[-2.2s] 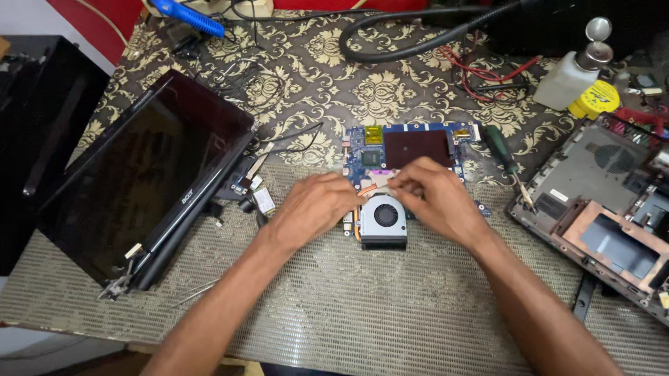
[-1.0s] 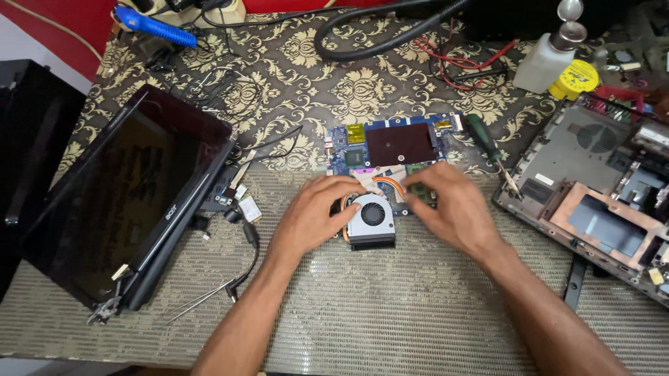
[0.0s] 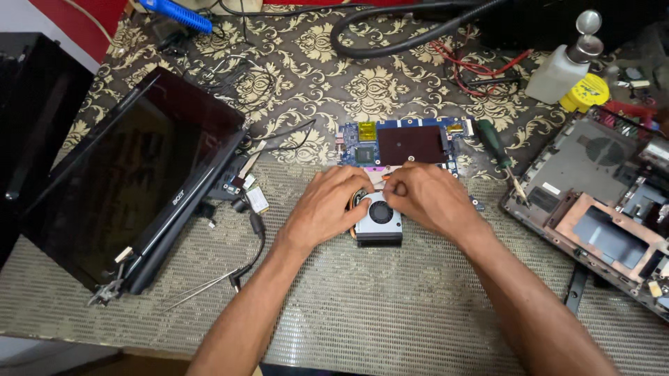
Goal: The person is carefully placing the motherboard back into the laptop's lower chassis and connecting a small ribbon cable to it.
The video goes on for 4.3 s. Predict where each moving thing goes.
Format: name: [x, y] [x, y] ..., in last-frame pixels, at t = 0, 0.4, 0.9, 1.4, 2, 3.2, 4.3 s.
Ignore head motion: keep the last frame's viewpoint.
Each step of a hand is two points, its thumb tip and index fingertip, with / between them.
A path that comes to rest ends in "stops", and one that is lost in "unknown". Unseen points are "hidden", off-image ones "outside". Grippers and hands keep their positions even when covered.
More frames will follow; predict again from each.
blue laptop motherboard with fan: [397, 167] [397, 167] [399, 170] [408, 145] [398, 175] [334, 151] [326, 151]
green-handled screwdriver: [499, 156] [499, 156] [499, 156] [499, 156] [499, 156] [511, 151] [487, 80]
left hand: [368, 205]/[368, 195] [366, 199]/[369, 189] [347, 184]/[337, 167] [327, 170]/[318, 144] [297, 160]/[302, 133] [266, 160]/[263, 134] [257, 159]/[253, 136]
right hand: [389, 200]/[391, 200] [407, 193]/[404, 175] [440, 172]/[457, 158] [460, 176]/[470, 145] [468, 189]/[460, 172] [505, 168]/[517, 146] [630, 194]/[638, 173]

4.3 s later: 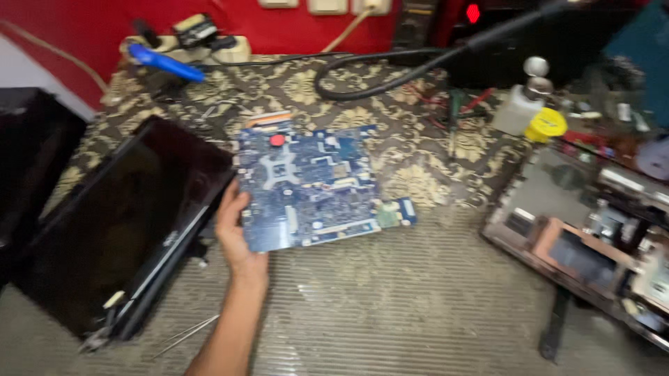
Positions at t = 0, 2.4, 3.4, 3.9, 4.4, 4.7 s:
blue laptop motherboard with fan: [310, 188] [274, 176] [310, 187] [347, 195] [322, 187] [324, 188]
laptop lower chassis: [591, 240] hidden [380, 260] stops
left hand: [245, 199]/[240, 177] [203, 200]/[198, 175] [238, 198]/[239, 174] [279, 201]/[271, 175] [264, 196]/[258, 174] [264, 196]/[258, 174]

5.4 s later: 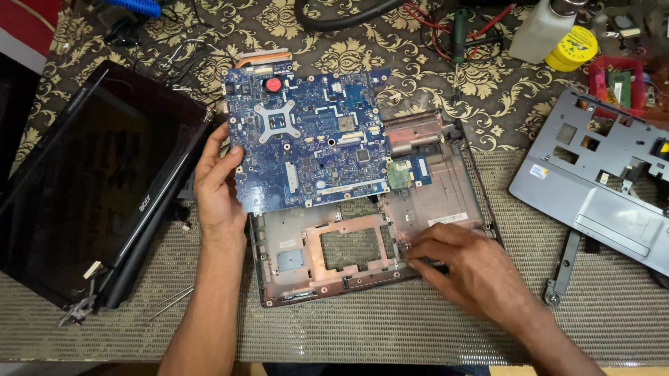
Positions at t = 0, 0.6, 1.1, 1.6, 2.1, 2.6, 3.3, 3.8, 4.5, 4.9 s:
blue laptop motherboard with fan: [310, 141] [347, 175] [358, 178] [388, 204] [395, 203] [369, 210] [359, 210] [357, 207] [358, 204] [354, 208]
laptop lower chassis: [374, 212] [374, 212] [374, 212] [358, 208] [377, 205] [395, 195] stops
left hand: [239, 150]/[231, 125] [270, 170]/[267, 137] [284, 177]/[281, 144] [223, 148]/[230, 145] [258, 163]/[258, 157] [268, 162]/[270, 146] stops
right hand: [414, 266]/[410, 262] [426, 161]/[416, 135] [432, 155]/[422, 149] [448, 175]/[454, 166] [459, 174]/[489, 195] [426, 182]/[431, 180] [410, 177]/[423, 152] [405, 180]/[412, 158] [427, 174]/[417, 158] [416, 184]/[424, 169]

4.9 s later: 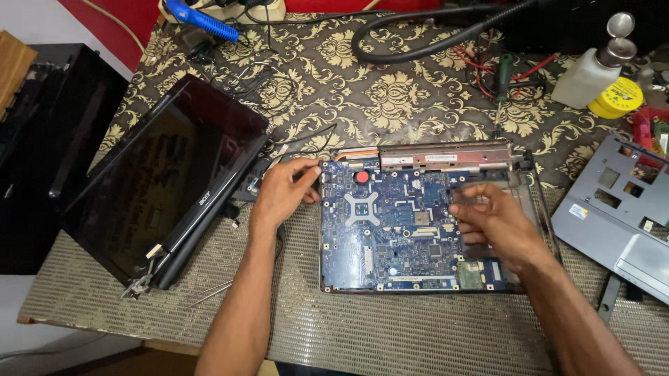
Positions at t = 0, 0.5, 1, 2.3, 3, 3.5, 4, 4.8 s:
left hand: [319, 172]/[324, 163] [318, 171]/[323, 161] [449, 296]/[463, 240] [467, 308]/[470, 257] [448, 231]/[475, 227] [440, 222]/[474, 216] [445, 222]/[464, 221] [452, 224]/[467, 217]
right hand: [455, 210]/[463, 197] [454, 206]/[451, 197] [539, 260]/[533, 246] [534, 262]/[529, 252] [535, 263]/[530, 250] [534, 263]/[530, 250] [488, 301]/[502, 279] [463, 277]/[479, 250]

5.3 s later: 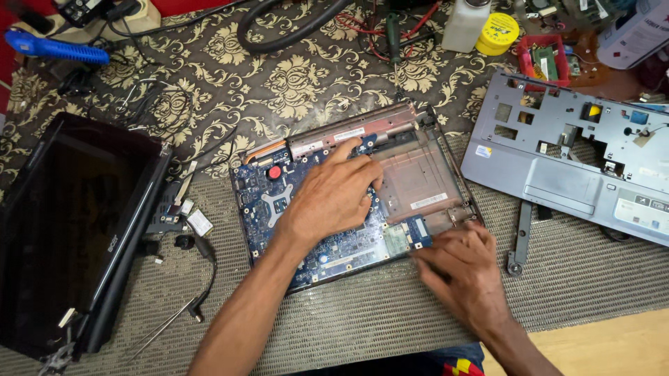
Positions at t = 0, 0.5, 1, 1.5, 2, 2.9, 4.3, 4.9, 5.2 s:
left hand: [361, 197]/[375, 188] [364, 192]/[377, 188] [357, 193]/[376, 190] [330, 177]/[348, 153] [257, 216]/[224, 181] [261, 210]/[228, 178] [251, 208]/[227, 182] stops
right hand: [414, 261]/[416, 254] [418, 259]/[415, 254] [447, 240]/[442, 230] [413, 228]/[416, 205] [375, 220]/[368, 188] [378, 211]/[368, 179] [370, 199]/[362, 166] [385, 240]/[378, 222] [397, 272]/[392, 259]

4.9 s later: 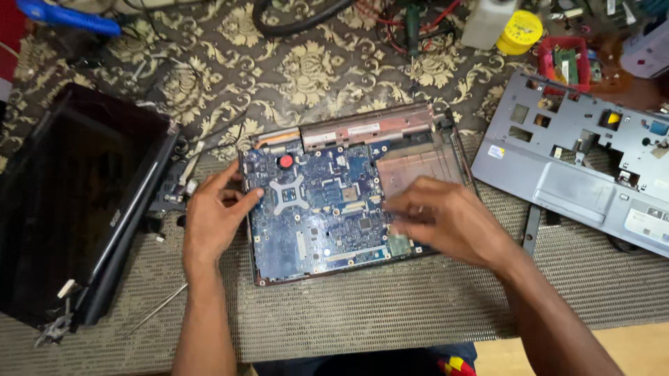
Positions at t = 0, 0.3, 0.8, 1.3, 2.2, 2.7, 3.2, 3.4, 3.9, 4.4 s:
left hand: [259, 197]/[234, 167] [259, 196]/[235, 162] [259, 196]/[234, 162] [259, 196]/[235, 162] [255, 233]/[239, 203] stops
right hand: [392, 236]/[386, 218] [402, 269]/[398, 256] [400, 268]/[419, 258] [428, 257]/[430, 254] [379, 204]/[377, 161] [373, 202]/[373, 166] [396, 204]/[391, 176] [416, 230]/[406, 221] [409, 260]/[395, 257] [411, 264]/[413, 260]

